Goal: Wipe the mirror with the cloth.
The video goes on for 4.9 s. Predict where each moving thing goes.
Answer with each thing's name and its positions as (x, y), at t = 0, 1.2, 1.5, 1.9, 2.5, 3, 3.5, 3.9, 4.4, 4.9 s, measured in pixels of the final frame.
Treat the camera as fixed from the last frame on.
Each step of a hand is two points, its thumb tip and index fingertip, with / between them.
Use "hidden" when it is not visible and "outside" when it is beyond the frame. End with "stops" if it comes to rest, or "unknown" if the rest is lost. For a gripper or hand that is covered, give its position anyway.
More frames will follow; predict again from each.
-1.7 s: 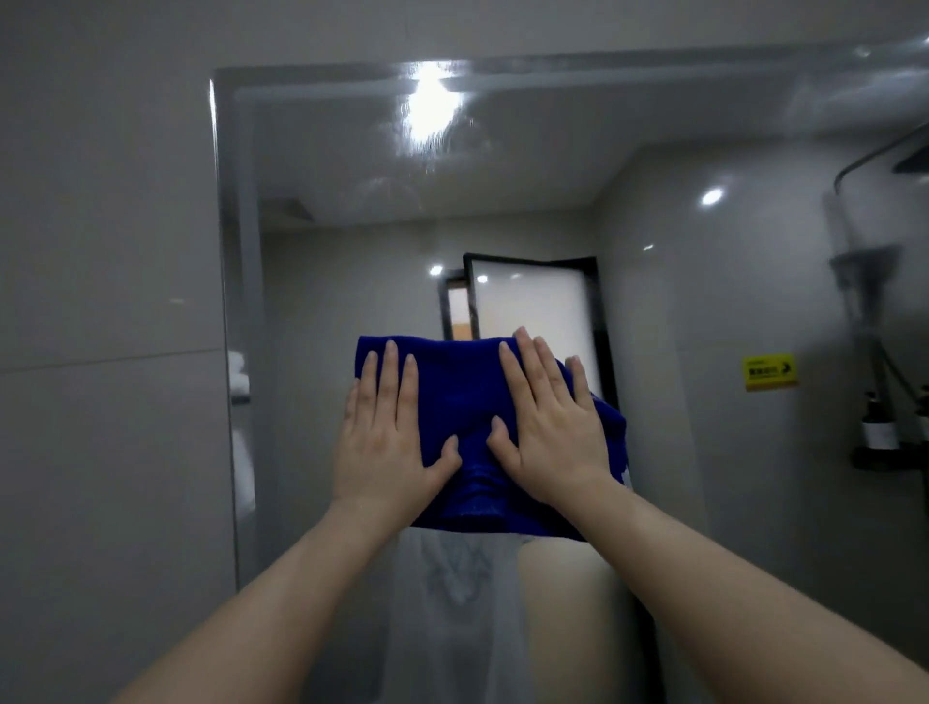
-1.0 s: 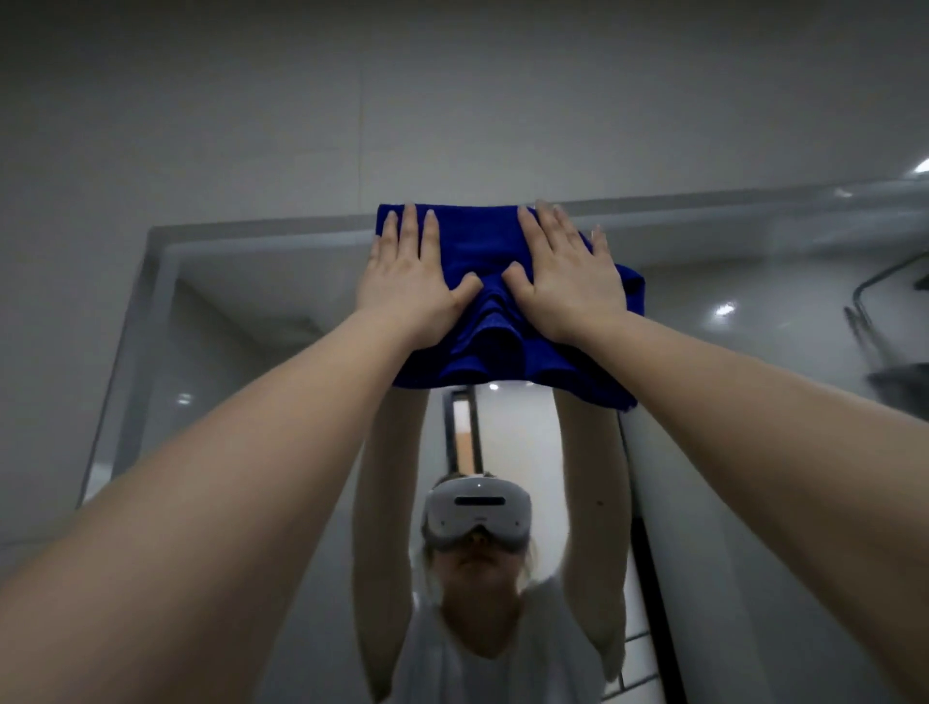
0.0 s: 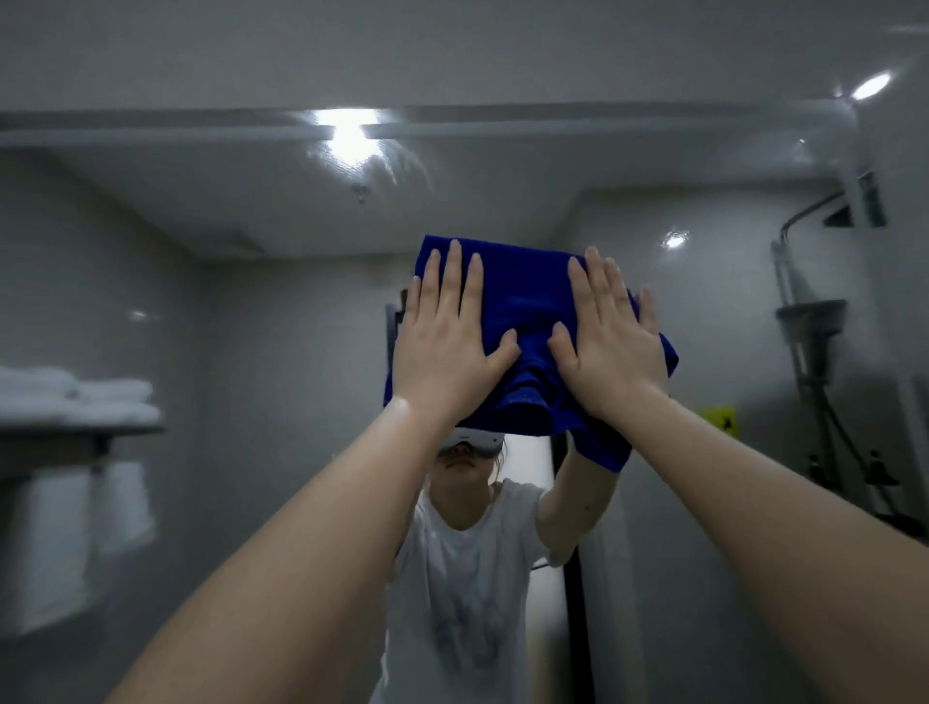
blue cloth: (527, 341) (411, 421) (223, 361) (29, 425) (147, 495) (514, 471) (584, 473) (409, 506) (68, 569) (38, 620)
left hand: (511, 324)/(469, 248) (365, 406)/(347, 333) (165, 352)/(144, 278) outside (100, 497)/(57, 415) (487, 464)/(443, 379) (545, 475)/(519, 389) (352, 508)/(345, 424) outside outside
right hand: (558, 322)/(576, 259) (423, 394)/(467, 331) (241, 331)/(275, 268) (41, 395)/(72, 324) (176, 477)/(199, 400) (545, 457)/(563, 387) (611, 457)/(635, 391) (429, 487)/(465, 418) (89, 548)/(128, 464) (63, 603)/(97, 514)

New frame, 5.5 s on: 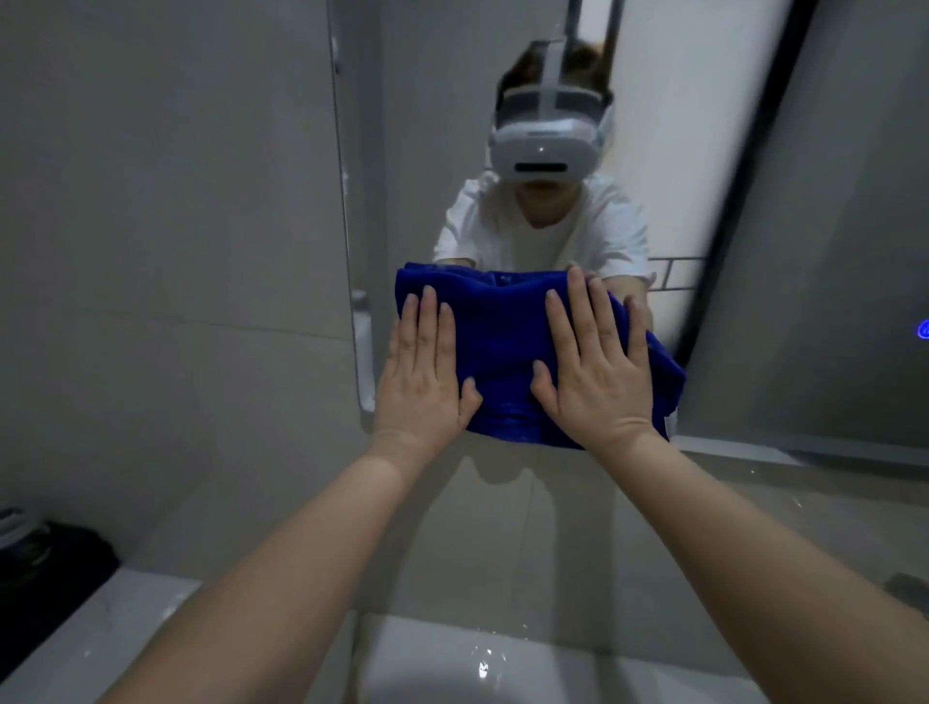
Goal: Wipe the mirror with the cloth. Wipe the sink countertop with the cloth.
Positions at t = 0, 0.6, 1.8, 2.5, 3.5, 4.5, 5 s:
blue cloth: (520, 356) (480, 454) outside outside outside outside outside
left hand: (466, 368)/(436, 297) (448, 460)/(443, 399) outside outside outside (447, 560)/(464, 536) (327, 571)/(321, 534)
right hand: (539, 350)/(557, 281) (523, 473)/(527, 420) outside outside outside/(557, 666) outside/(533, 663) outside/(773, 703)

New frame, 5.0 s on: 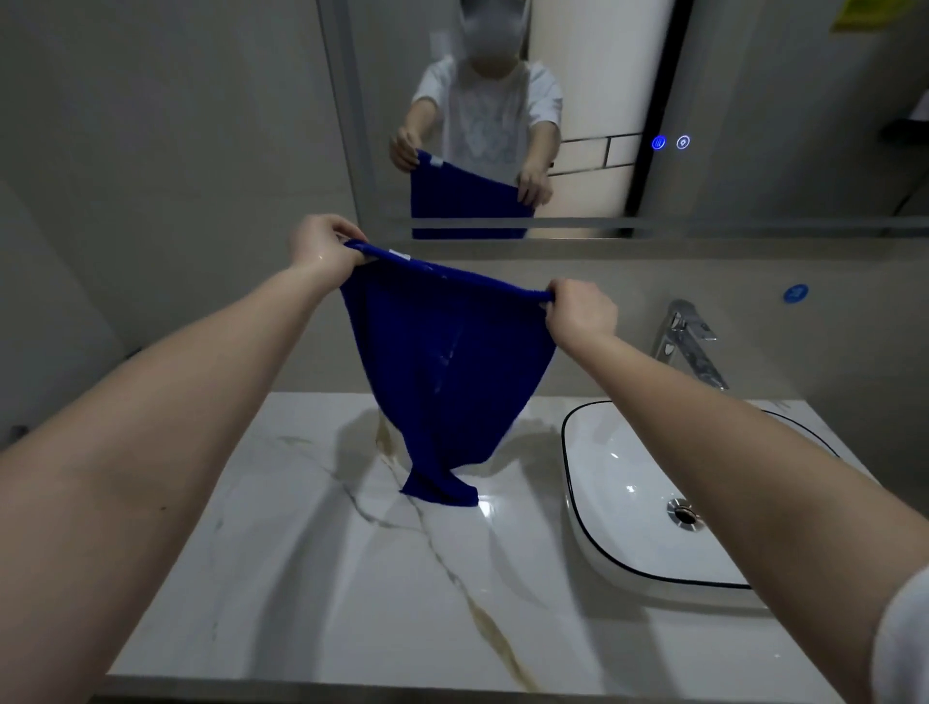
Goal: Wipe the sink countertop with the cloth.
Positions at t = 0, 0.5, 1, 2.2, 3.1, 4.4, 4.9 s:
blue cloth: (446, 363) (423, 326) (408, 207) (431, 501) (430, 464) (432, 446) (432, 450)
left hand: (369, 252)/(364, 241) (327, 207)/(323, 201) (303, 79)/(304, 63) (342, 607)/(351, 584) (348, 421)/(351, 419) (400, 469)/(397, 463) (373, 517)/(380, 502)
right hand: (555, 296)/(552, 300) (524, 208)/(515, 205) (517, 73)/(508, 61) (529, 562)/(522, 560) (524, 445)/(512, 436) (484, 469)/(487, 445) (504, 511)/(498, 505)

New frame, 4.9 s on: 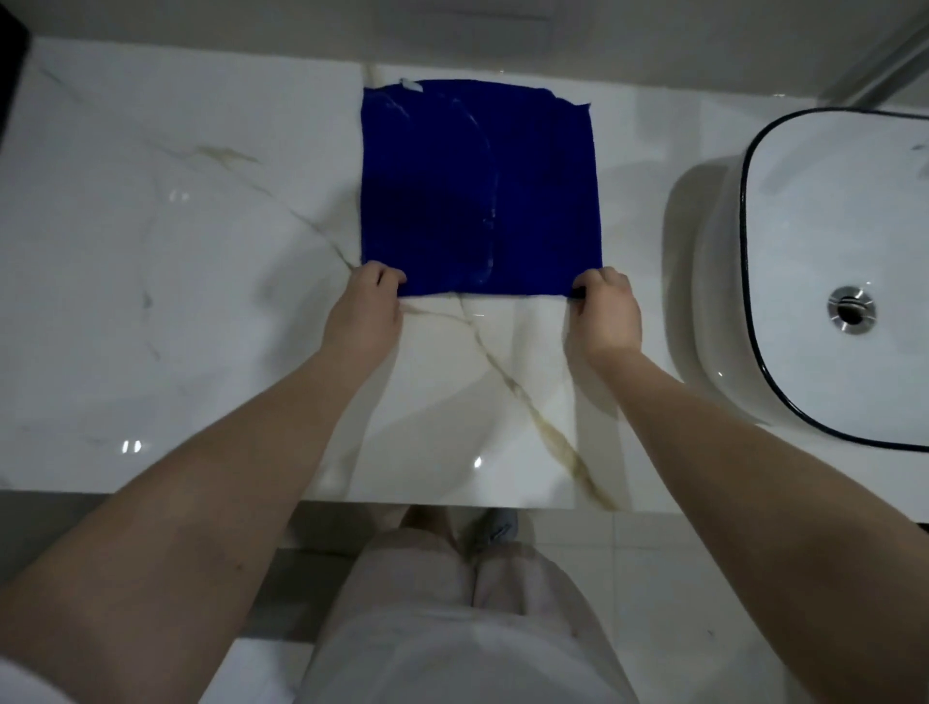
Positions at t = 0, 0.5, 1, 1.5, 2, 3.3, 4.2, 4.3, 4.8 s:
blue cloth: (479, 192) (490, 326) (504, 321) (487, 266) (494, 267) (94, 388) (78, 273) (113, 294) (147, 239)
left hand: (389, 298)/(395, 274) (342, 424)/(360, 417) (318, 276)/(338, 274) (375, 202)/(369, 180) (488, 263)/(464, 215) (64, 397)/outside (54, 277)/outside (93, 295)/(39, 273) (125, 236)/(77, 199)
right hand: (589, 296)/(578, 283) (611, 424)/(599, 427) (714, 310)/(686, 296) (600, 246)/(609, 214) (503, 273)/(514, 229) (89, 390)/(54, 351) (71, 266)/(58, 222) (111, 284)/(96, 238) (145, 233)/(138, 189)

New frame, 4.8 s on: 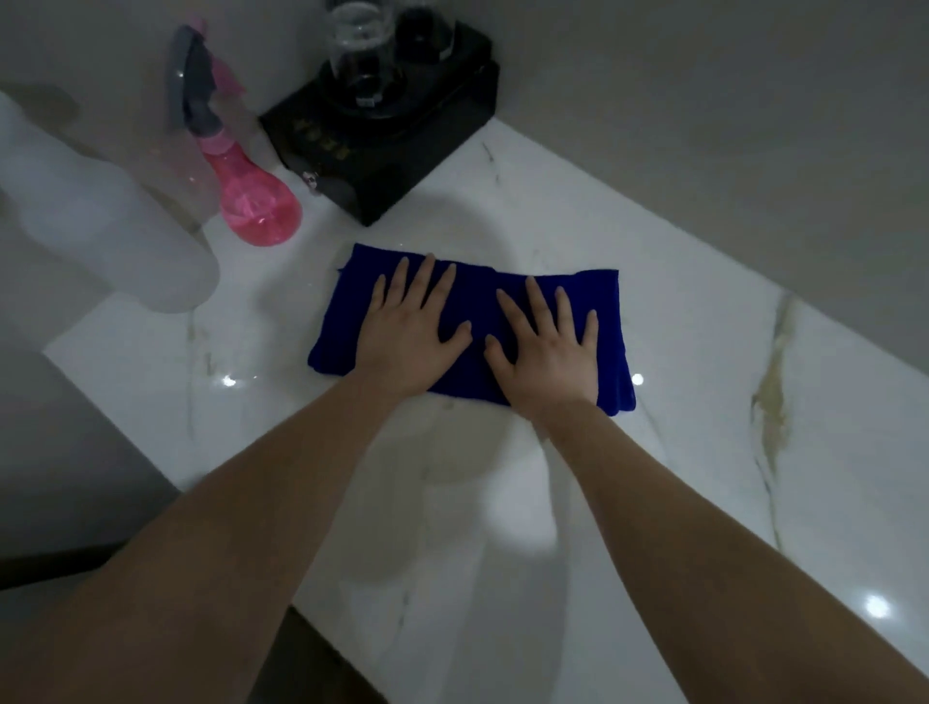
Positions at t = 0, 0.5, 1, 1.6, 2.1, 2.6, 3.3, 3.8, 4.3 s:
blue cloth: (479, 332) (528, 211) (537, 202) (854, 403) outside (858, 428) (504, 232) (530, 292) (864, 516)
left hand: (465, 320)/(446, 263) (521, 196)/(515, 148) (536, 179)/(528, 132) (862, 392)/(852, 325) outside (859, 417)/(853, 357) (485, 224)/(467, 178) (523, 287)/(499, 235) (883, 519)/(875, 441)
right hand: (490, 334)/(506, 287) (539, 207)/(564, 177) (552, 199)/(570, 171) (901, 420)/(917, 382) outside (891, 436)/(926, 406) (515, 223)/(530, 188) (547, 292)/(557, 253) (906, 545)/outside

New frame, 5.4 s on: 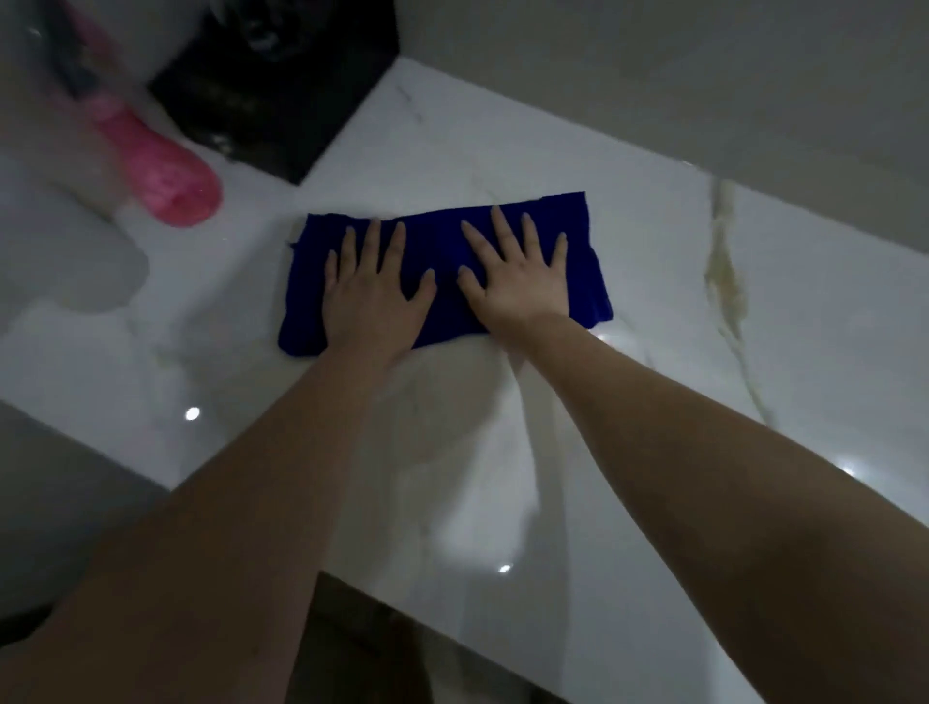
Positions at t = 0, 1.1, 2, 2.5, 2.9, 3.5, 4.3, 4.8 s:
blue cloth: (444, 274) outside (398, 332) (243, 352) (335, 389) outside (657, 573) (373, 431)
left hand: (429, 270)/(395, 222) outside (375, 335)/(340, 285) (213, 374)/(161, 330) (313, 386)/(266, 334) outside/(914, 626) (639, 557)/(614, 476) (348, 424)/(304, 365)
right hand: (461, 263)/(470, 216) outside (413, 323)/(424, 271) (250, 355)/(258, 299) (351, 392)/(361, 335) outside (683, 589)/(716, 520) (387, 449)/(402, 378)

